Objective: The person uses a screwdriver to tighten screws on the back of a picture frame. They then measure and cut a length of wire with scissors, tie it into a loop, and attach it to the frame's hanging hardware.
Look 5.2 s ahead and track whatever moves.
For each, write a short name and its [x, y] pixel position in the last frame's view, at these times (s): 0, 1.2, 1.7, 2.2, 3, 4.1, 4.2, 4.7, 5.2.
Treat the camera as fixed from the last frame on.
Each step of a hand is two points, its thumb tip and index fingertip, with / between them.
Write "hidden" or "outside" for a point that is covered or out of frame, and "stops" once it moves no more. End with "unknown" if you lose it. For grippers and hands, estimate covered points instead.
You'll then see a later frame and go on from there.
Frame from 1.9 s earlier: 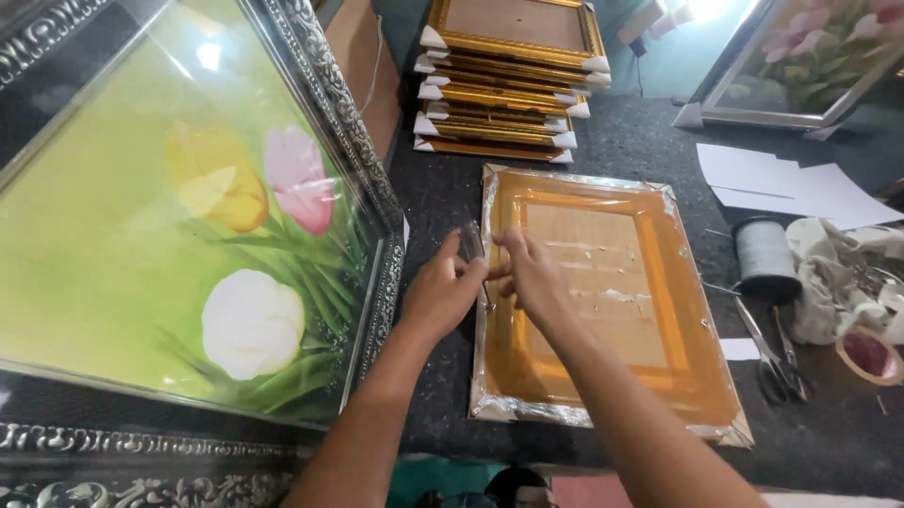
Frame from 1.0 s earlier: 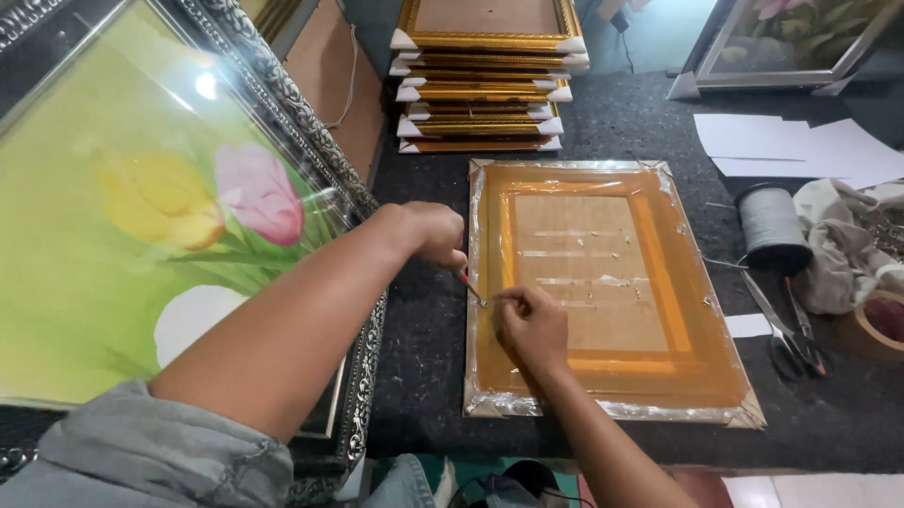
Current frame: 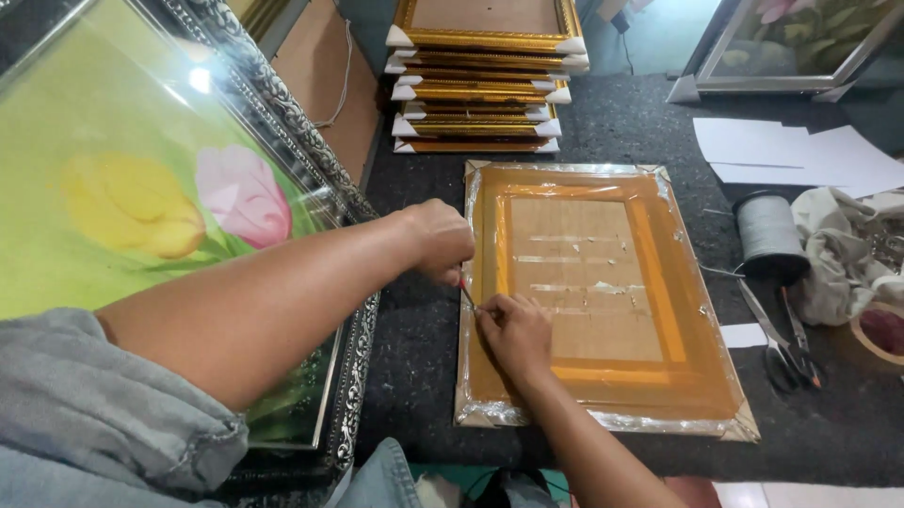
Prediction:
screwdriver with red and clear handle: [460, 282] [435, 283] [433, 282] [434, 283] [439, 284] [457, 277] stops
left hand: [458, 280]/[449, 262] [432, 270]/[413, 281] [429, 268]/[414, 278] [431, 269]/[416, 275] [438, 274]/[419, 280] [468, 273]/[441, 276] [464, 279]/[438, 266] [458, 279]/[439, 274] [462, 284]/[448, 267]

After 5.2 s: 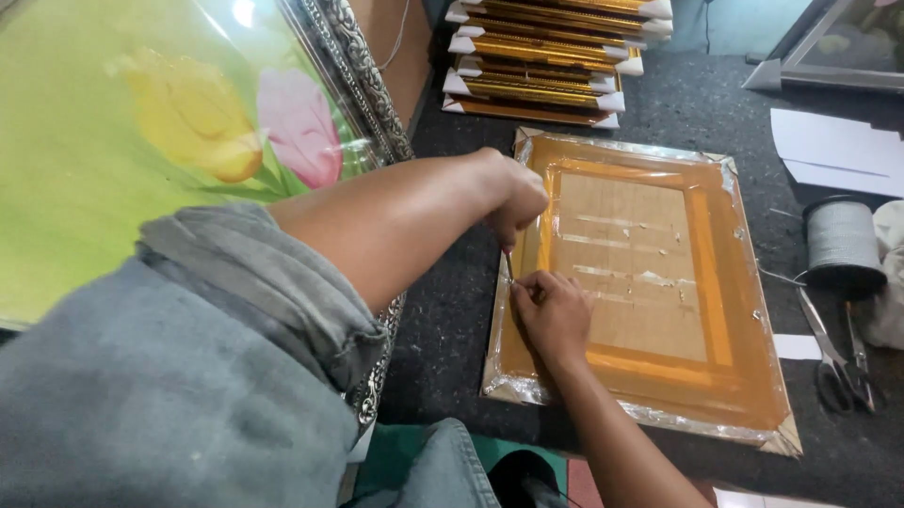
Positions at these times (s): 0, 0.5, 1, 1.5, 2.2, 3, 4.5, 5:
screwdriver with red and clear handle: [506, 251] [500, 254] [505, 255] [497, 249] [499, 256] [509, 273] [514, 270] [502, 251]
left hand: [507, 253]/[493, 234] [488, 240]/[481, 224] [503, 259]/[500, 238] [501, 236]/[492, 244] [499, 254]/[492, 236] [517, 270]/[517, 239] [517, 264]/[523, 243] [512, 230]/[502, 245]

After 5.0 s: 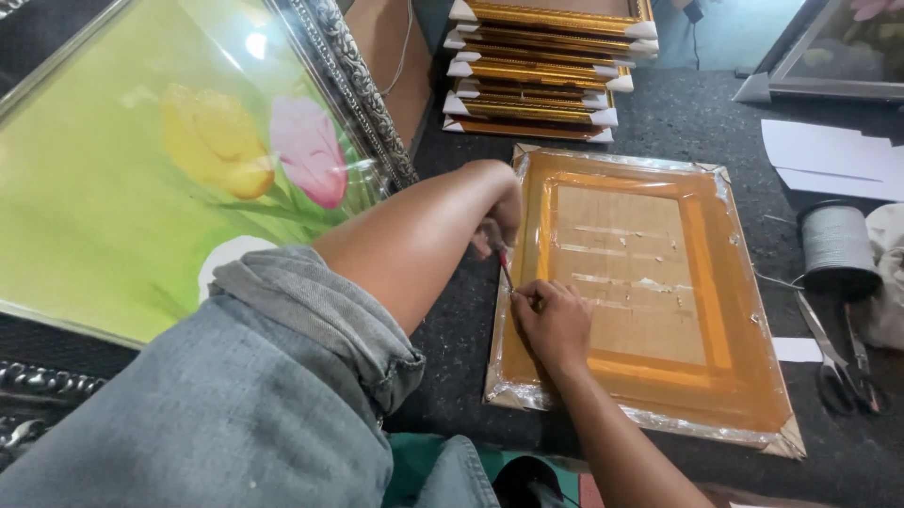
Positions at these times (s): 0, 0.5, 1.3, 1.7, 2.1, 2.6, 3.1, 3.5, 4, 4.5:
screwdriver with red and clear handle: [501, 258] [499, 262] [512, 264] [503, 257] [503, 258] [578, 291] [769, 334] [811, 362] stops
length of white cord: [777, 281] [777, 281] [777, 281] [777, 281] [777, 281] [777, 281] [777, 281] [777, 281] [834, 316] [893, 270]
left hand: [511, 239]/[502, 253] [505, 259]/[481, 253] [535, 258]/[515, 244] [506, 256]/[501, 228] [506, 233]/[503, 232] [600, 305]/[603, 304] [753, 321]/[746, 315] [767, 262]/[744, 243] [863, 310]/[848, 330] outside/[901, 290]
right hand: [513, 299]/[519, 299] [513, 300]/[519, 299] [514, 299]/[519, 298] [515, 301]/[519, 300] [520, 301]/[518, 292] [612, 360]/[610, 331] [777, 363]/[785, 347] [844, 348]/[822, 335] [875, 314]/[832, 322] outside

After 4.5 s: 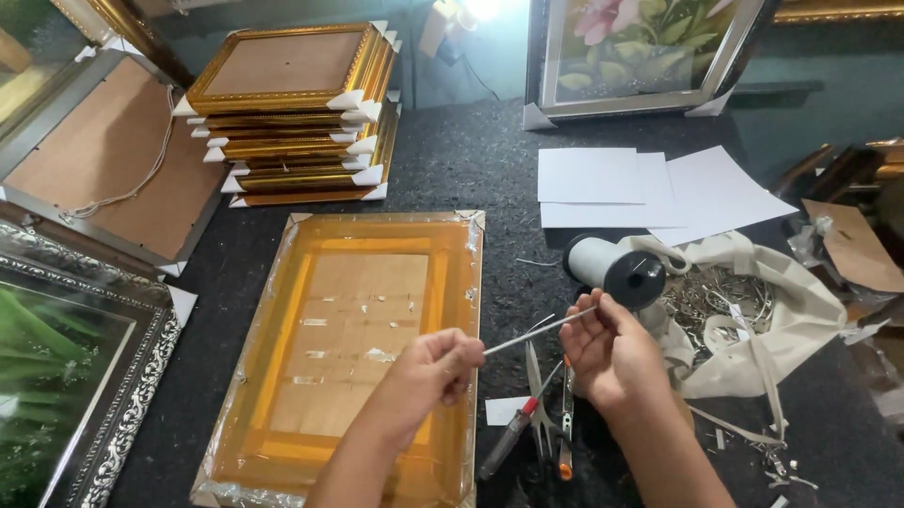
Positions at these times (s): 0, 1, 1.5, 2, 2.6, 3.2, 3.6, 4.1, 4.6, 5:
length of white cord: [538, 330] [375, 309] [354, 338] [373, 376] [325, 384] [309, 396] [383, 374] [334, 248] [337, 344] [314, 344]
left hand: [485, 350]/[473, 373] [181, 340]/[191, 360] [127, 339]/[147, 351] [116, 376]/[145, 365] [255, 361]/[278, 354] [446, 355]/[452, 367] [433, 262]/[456, 265] [118, 229]/[153, 223] [181, 326]/[196, 338] [433, 368]/[461, 343]
right hand: [604, 298]/[594, 295] [548, 269]/[537, 257] [582, 322]/[575, 318] [518, 369]/[513, 365] [458, 355]/[455, 347] [450, 395]/[457, 399] [469, 296]/[453, 296] [510, 284]/[503, 283] [514, 334]/[514, 333] [471, 382]/[471, 374]

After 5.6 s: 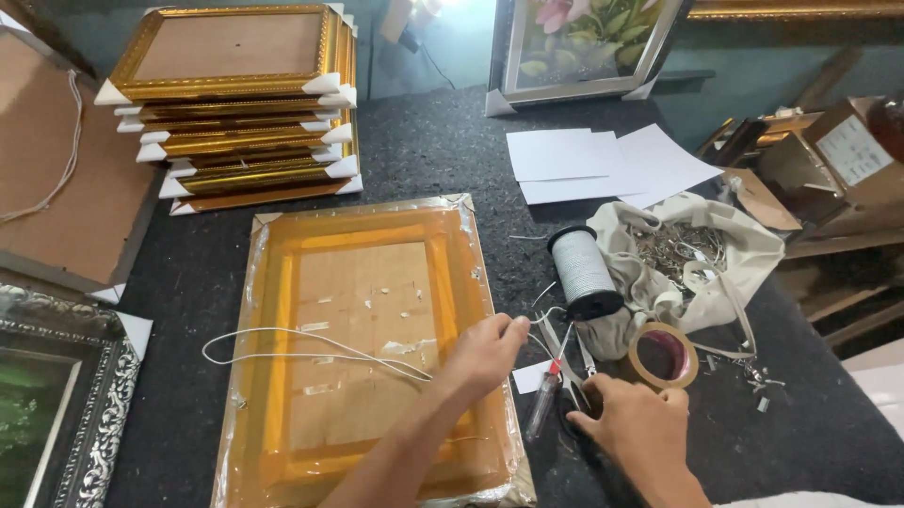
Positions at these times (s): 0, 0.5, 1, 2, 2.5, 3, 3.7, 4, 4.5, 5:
black spool of white cord: [583, 272] [583, 272] [583, 272] [583, 272] [583, 272] [583, 272] [583, 272] [564, 271] [584, 248] [579, 245]
length of white cord: [353, 351] [340, 357] [338, 358] [331, 355] [328, 359] [321, 361] [315, 369] stops
black-handled scissors: [568, 377] [594, 392] [553, 366] [504, 322] [496, 325] [508, 334] [528, 340] [530, 351] stops
left hand: [523, 315]/[518, 351] [490, 307]/[487, 309] [471, 290]/[471, 295] [457, 315]/[458, 313] [454, 319]/[457, 317] [436, 315]/[440, 315] [437, 328]/[441, 327] [430, 339]/[432, 335] [411, 347]/[414, 344] [419, 333]/[424, 331]
right hand: [571, 418]/[589, 398] [613, 419]/[616, 434] [575, 400]/[531, 411] [529, 326]/[503, 374] [513, 335]/[496, 376] [504, 340]/[494, 358] [547, 377]/[540, 379] [535, 347]/[558, 327] [583, 254]/[621, 229] [611, 279]/[600, 278]

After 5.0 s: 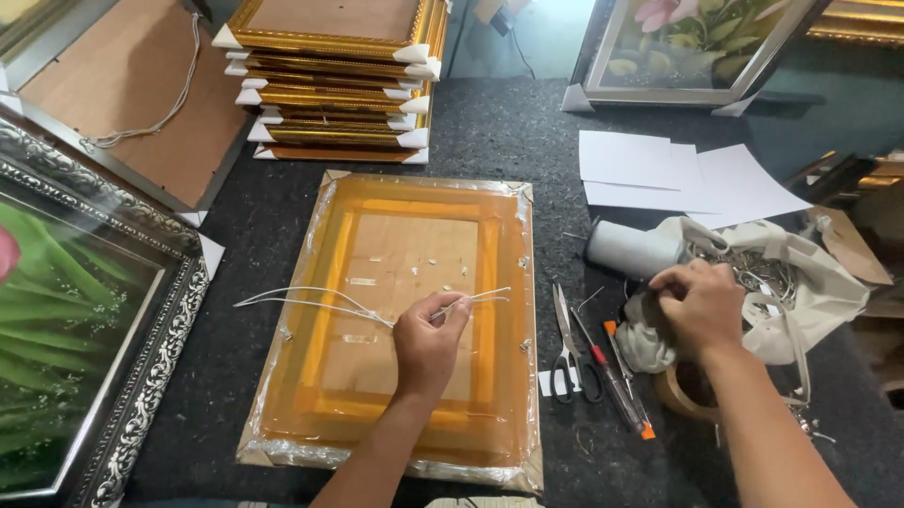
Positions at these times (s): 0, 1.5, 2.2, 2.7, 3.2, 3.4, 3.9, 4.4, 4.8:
length of white cord: [364, 312] [350, 312] [327, 313] [319, 307] [313, 309] [311, 308] stops
left hand: [466, 300]/[470, 300] [438, 368]/[424, 392] [269, 338]/[275, 333] [268, 341]/[271, 333] [265, 337]/[268, 331] [265, 339]/[268, 331] [262, 341]/[267, 332] [269, 339]/[270, 333] [266, 339]/[263, 336]
right hand: [666, 291]/[654, 288] [425, 341]/[414, 349] [259, 352]/[262, 346] [285, 321]/[292, 327] [271, 329]/[268, 327] [276, 324]/[280, 328] [285, 327]/[283, 331] [288, 320]/[288, 329] [280, 343]/[287, 333]

